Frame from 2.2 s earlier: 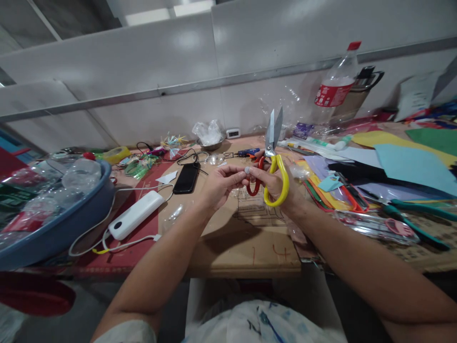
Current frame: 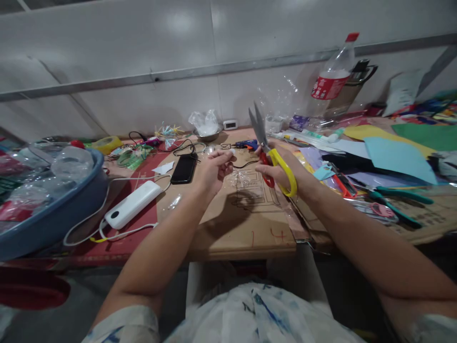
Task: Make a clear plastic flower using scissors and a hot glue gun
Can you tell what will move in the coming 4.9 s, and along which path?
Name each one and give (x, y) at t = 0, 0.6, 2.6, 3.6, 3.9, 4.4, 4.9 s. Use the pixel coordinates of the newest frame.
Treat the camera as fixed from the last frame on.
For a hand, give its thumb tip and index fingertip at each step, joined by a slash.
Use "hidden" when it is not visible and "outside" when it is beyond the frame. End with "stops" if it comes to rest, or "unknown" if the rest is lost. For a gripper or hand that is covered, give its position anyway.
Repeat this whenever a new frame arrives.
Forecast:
scissors with red and yellow handles: (269, 155) (260, 191) (248, 220) stops
small clear plastic piece: (233, 152) (193, 138) (202, 142) (240, 156) stops
left hand: (236, 151)/(231, 155) (197, 136)/(194, 140) (205, 140)/(202, 145) (243, 156)/(236, 162) (243, 156)/(235, 163) (233, 147)/(237, 155) (243, 156)/(240, 157)
right hand: (253, 168)/(257, 158) (259, 194)/(251, 190) (215, 179)/(214, 179) (240, 155)/(241, 156) stops

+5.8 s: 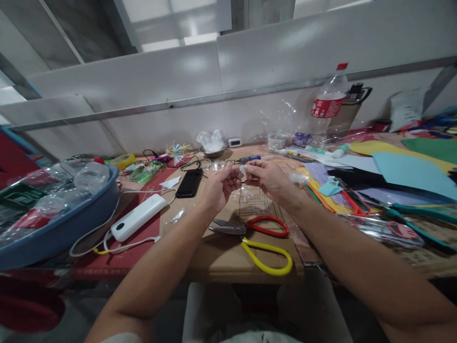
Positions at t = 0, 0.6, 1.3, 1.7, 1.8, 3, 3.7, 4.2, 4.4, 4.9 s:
left hand: (234, 162)/(239, 170) (229, 160)/(239, 170) (243, 172)/(240, 175) (243, 171)/(238, 174) (243, 172)/(239, 175) (242, 170)/(238, 174) (245, 171)/(240, 176) (239, 167)/(237, 177) (236, 165)/(238, 172) (242, 171)/(241, 172)

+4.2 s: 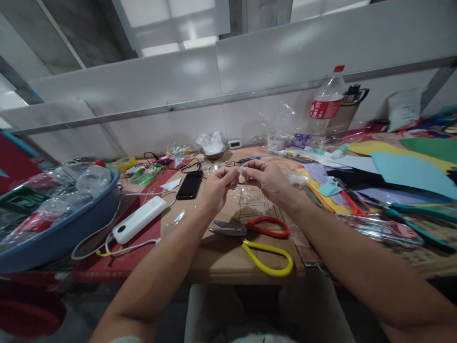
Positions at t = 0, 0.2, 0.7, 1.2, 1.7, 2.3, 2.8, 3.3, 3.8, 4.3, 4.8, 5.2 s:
small clear plastic piece: (240, 171) (241, 170) (245, 166) (244, 165) (244, 166) (243, 169) (243, 169) (243, 169) (243, 173) (240, 170) (226, 164) (211, 158)
left hand: (239, 169)/(237, 178) (236, 166)/(238, 174) (242, 173)/(241, 173) (238, 170)/(238, 170) (237, 170)/(240, 169) (242, 172)/(242, 170) (243, 173)/(243, 171) (238, 168)/(241, 172) (242, 173)/(242, 176) (240, 171)/(236, 174) (228, 164)/(225, 169) (211, 157)/(209, 160)
right hand: (240, 170)/(242, 172) (241, 168)/(243, 171) (243, 166)/(247, 172) (244, 166)/(245, 170) (245, 166)/(245, 169) (243, 167)/(248, 171) (243, 169)/(246, 170) (242, 169)/(247, 173) (240, 170)/(246, 174) (241, 166)/(244, 172) (266, 248)/(252, 232) (272, 248)/(250, 229)

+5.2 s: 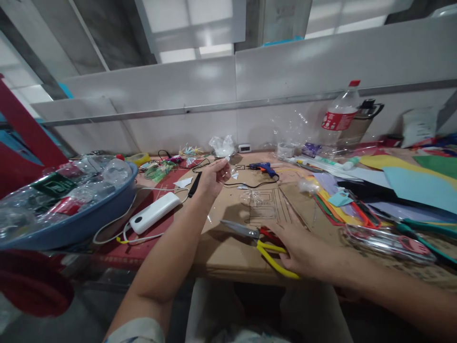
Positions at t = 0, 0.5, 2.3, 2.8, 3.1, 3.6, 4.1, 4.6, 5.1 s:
scissors with red and yellow handles: (263, 241) (268, 187) (262, 186) (266, 185) (269, 186) (275, 191) (286, 218) (276, 250) (277, 247)
small clear plastic piece: (228, 160) (234, 160) (242, 166) (246, 169) (246, 170) (245, 174) (231, 167) (242, 175) (250, 185)
left hand: (228, 160)/(225, 163) (237, 160)/(233, 165) (244, 164)/(239, 169) (249, 168)/(243, 173) (249, 169)/(243, 174) (250, 175)/(243, 178) (233, 165)/(227, 169) (244, 175)/(238, 178) (252, 184)/(247, 186)
right hand: (281, 252)/(260, 231) (255, 195)/(255, 185) (250, 187)/(251, 191) (252, 189)/(253, 190) (257, 193)/(259, 193) (263, 195)/(267, 197) (277, 227)/(275, 218) (278, 250)/(264, 235) (248, 182)/(252, 187)

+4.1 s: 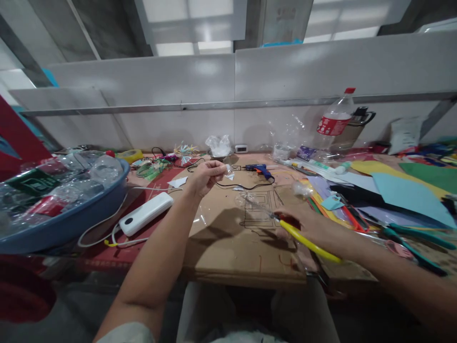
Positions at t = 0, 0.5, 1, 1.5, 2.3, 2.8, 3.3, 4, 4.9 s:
scissors with red and yellow handles: (281, 222) (271, 254) (272, 251) (272, 251) (272, 251) (272, 251) (272, 251) (272, 251) (276, 219)
small clear plastic piece: (228, 169) (239, 178) (247, 188) (257, 179) (254, 181) (254, 181) (255, 183) (255, 182) (232, 168)
left hand: (230, 167)/(224, 171) (241, 178)/(234, 180) (249, 188)/(243, 189) (258, 179)/(253, 179) (257, 181)/(250, 185) (256, 181)/(250, 185) (253, 176)/(252, 185) (256, 183)/(247, 189) (236, 164)/(231, 171)
right hand: (273, 231)/(270, 221) (273, 254)/(259, 238) (245, 185)/(249, 190) (257, 177)/(256, 182) (256, 179)/(254, 184) (255, 180)/(253, 186) (256, 180)/(260, 187) (260, 186)/(258, 183) (274, 233)/(260, 216)

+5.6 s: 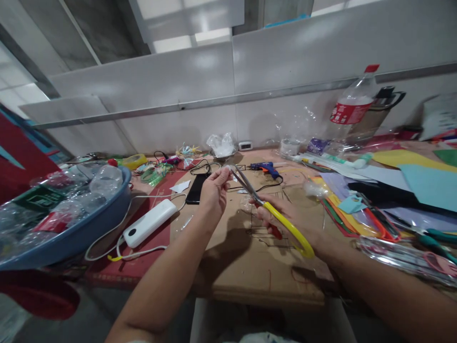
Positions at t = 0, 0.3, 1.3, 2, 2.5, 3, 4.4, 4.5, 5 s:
scissors with red and yellow handles: (266, 206) (268, 204) (269, 202) (271, 202) (272, 202) (272, 204) (272, 214) (277, 224) (272, 266)
small clear plastic piece: (231, 169) (235, 171) (249, 181) (250, 182) (251, 182) (249, 183) (236, 186) (227, 180) (235, 183)
left hand: (232, 167)/(228, 172) (238, 169)/(232, 173) (253, 179)/(245, 185) (254, 181)/(246, 187) (254, 182)/(245, 186) (253, 183)/(244, 186) (239, 188)/(230, 188) (232, 181)/(224, 183) (238, 186)/(229, 187)
right hand: (254, 210)/(247, 205) (256, 207)/(248, 200) (257, 203)/(249, 197) (261, 208)/(252, 201) (259, 207)/(255, 204) (258, 209)/(256, 206) (261, 218)/(257, 214) (267, 231)/(265, 226) (277, 280)/(260, 251)

